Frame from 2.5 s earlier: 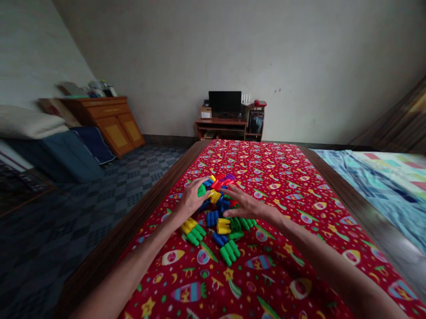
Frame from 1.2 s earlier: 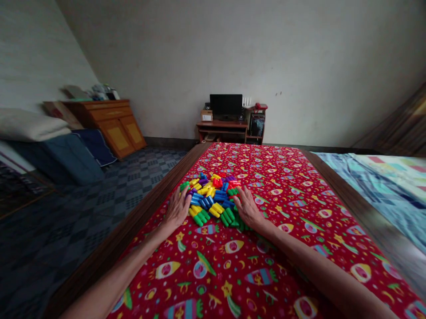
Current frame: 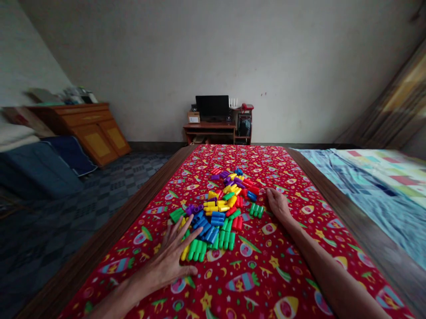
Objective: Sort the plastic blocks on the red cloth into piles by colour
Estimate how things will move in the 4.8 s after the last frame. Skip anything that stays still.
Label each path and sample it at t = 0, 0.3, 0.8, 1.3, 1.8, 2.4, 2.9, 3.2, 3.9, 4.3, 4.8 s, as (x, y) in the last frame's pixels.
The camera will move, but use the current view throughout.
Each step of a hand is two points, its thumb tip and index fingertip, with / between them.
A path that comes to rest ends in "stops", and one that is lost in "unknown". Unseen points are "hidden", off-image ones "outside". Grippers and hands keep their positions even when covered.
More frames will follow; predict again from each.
left hand: (195, 268)/(199, 227) (229, 209)/(226, 188) (225, 165)/(225, 167) (250, 162)/(254, 164) (238, 188)/(246, 186) (233, 189)/(233, 181) (253, 248)/(265, 238) (253, 213)/(262, 199) (247, 193)/(247, 191) (241, 170)/(242, 169) (236, 182)/(238, 176)
right hand: (267, 189)/(263, 193) (270, 187)/(264, 191) (276, 184)/(270, 185) (278, 184)/(270, 183) (278, 183)/(268, 183) (278, 184)/(268, 184) (277, 183)/(266, 184) (276, 183)/(263, 184) (280, 182)/(271, 181) (277, 182)/(264, 181) (265, 191)/(262, 189)

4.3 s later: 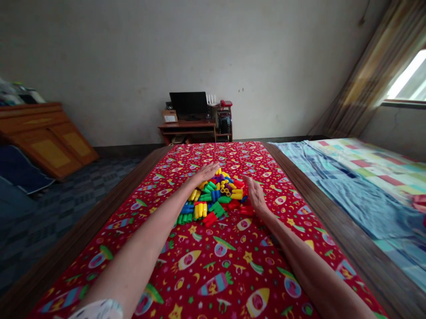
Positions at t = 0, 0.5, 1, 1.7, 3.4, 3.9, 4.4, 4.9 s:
yellow two-tube block: hidden (244, 209) (244, 209) (245, 211) (213, 236) stops
red two-tube block: hidden hidden (252, 218) (252, 218) (252, 218) (252, 218) (259, 201) (264, 186)
left hand: (217, 169)/(219, 168) (209, 183)/(213, 176) (175, 187)/(181, 184) (176, 188)/(182, 188) (177, 189)/(184, 190) (177, 189)/(183, 189) (177, 189)/(183, 190) (177, 184)/(186, 184)
right hand: (249, 178)/(238, 178) (241, 188)/(238, 186) (268, 174)/(269, 173) (251, 206)/(242, 201) (253, 182)/(250, 176) (264, 179)/(262, 177) (243, 225)/(232, 217) (248, 218)/(239, 213)

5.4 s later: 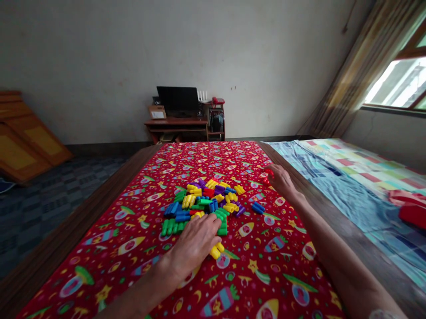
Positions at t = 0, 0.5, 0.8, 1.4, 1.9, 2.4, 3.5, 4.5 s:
red two-tube block: (210, 223) (211, 216) (211, 211) (224, 208) (271, 176) hidden hidden hidden
red block: (209, 192) (209, 192) (209, 192) (209, 192) (209, 192) (209, 192) (229, 195) hidden
red block: (195, 213) (195, 213) (195, 213) (195, 213) (195, 213) hidden hidden (210, 204)
left hand: (216, 237)/(221, 227) (213, 225)/(214, 220) (215, 211)/(216, 211) (222, 213)/(218, 206) (220, 224)/(227, 217) (217, 207)/(220, 204) (221, 195)/(220, 194) (209, 204)/(212, 190)
right hand: (270, 176)/(262, 171) (235, 200)/(228, 200) (225, 214)/(222, 212) (230, 206)/(228, 208) (272, 172)/(270, 174) (227, 210)/(222, 205) (232, 197)/(230, 194) (222, 211)/(215, 199)

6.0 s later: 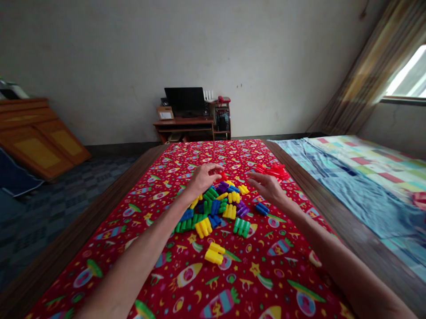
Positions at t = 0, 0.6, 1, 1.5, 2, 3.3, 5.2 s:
red three-tube block: hidden (252, 215) (254, 220) (245, 222) (248, 224) hidden hidden
left hand: (220, 176)/(224, 170) (220, 200)/(227, 197) (214, 209)/(222, 203) (213, 209)/(222, 203) (212, 208)/(222, 203) (212, 209)/(223, 203) (215, 212)/(221, 200)
right hand: (249, 181)/(244, 178) (247, 206)/(251, 206) (255, 218)/(249, 208) (250, 228)/(251, 222) (248, 234)/(252, 224) (271, 163)/(268, 166) (236, 175)/(233, 172)

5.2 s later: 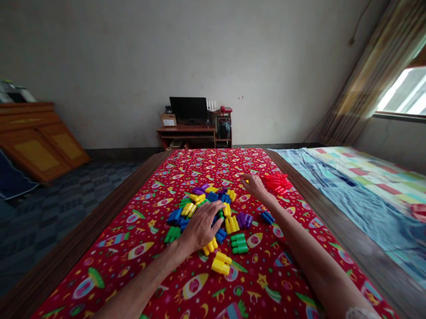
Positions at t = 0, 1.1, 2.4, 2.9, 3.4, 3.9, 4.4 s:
yellow block: hidden hidden (208, 200) (216, 190) hidden hidden hidden
yellow block: hidden hidden hidden hidden (198, 200) (222, 186) (242, 180)
left hand: (221, 220)/(226, 208) (213, 204)/(211, 202) (211, 203)/(206, 194) (207, 200)/(207, 195) (200, 200)/(201, 196) (200, 196)/(199, 188) (193, 198)/(192, 196)
right hand: (241, 183)/(237, 180) (236, 183)/(232, 182) (240, 186)/(236, 185) (224, 192)/(225, 197) (240, 182)/(238, 186) (228, 184)/(224, 183) (245, 178)/(242, 180)

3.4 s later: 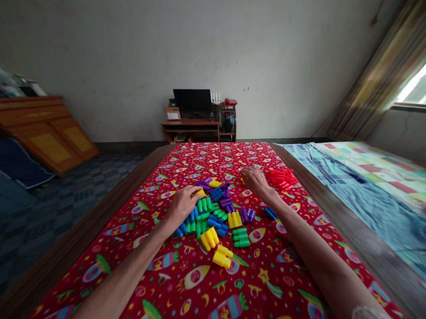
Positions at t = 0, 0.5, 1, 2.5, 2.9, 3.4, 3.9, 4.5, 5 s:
yellow three-tube block: (234, 220) (234, 220) (234, 220) (234, 220) (234, 220) (234, 220) (235, 216) (220, 186) (255, 170)
yellow block: (200, 193) (225, 179) (245, 173) hidden hidden hidden hidden hidden hidden
yellow block: hidden hidden hidden (195, 202) (206, 194) (245, 175) hidden hidden hidden
left hand: (203, 192)/(203, 189) (202, 188)/(202, 181) (195, 191)/(194, 189) (195, 205)/(198, 191) (210, 197)/(209, 179) (207, 199)/(211, 195) (236, 241)/(241, 227) (214, 197)/(212, 189) (209, 242)/(219, 236)
right hand: (243, 175)/(241, 180) (231, 178)/(227, 177) (248, 172)/(245, 174) (235, 176)/(237, 183) (210, 198)/(203, 189) (246, 174)/(243, 173) (228, 179)/(225, 182) (225, 184)/(222, 186) (258, 170)/(256, 173)

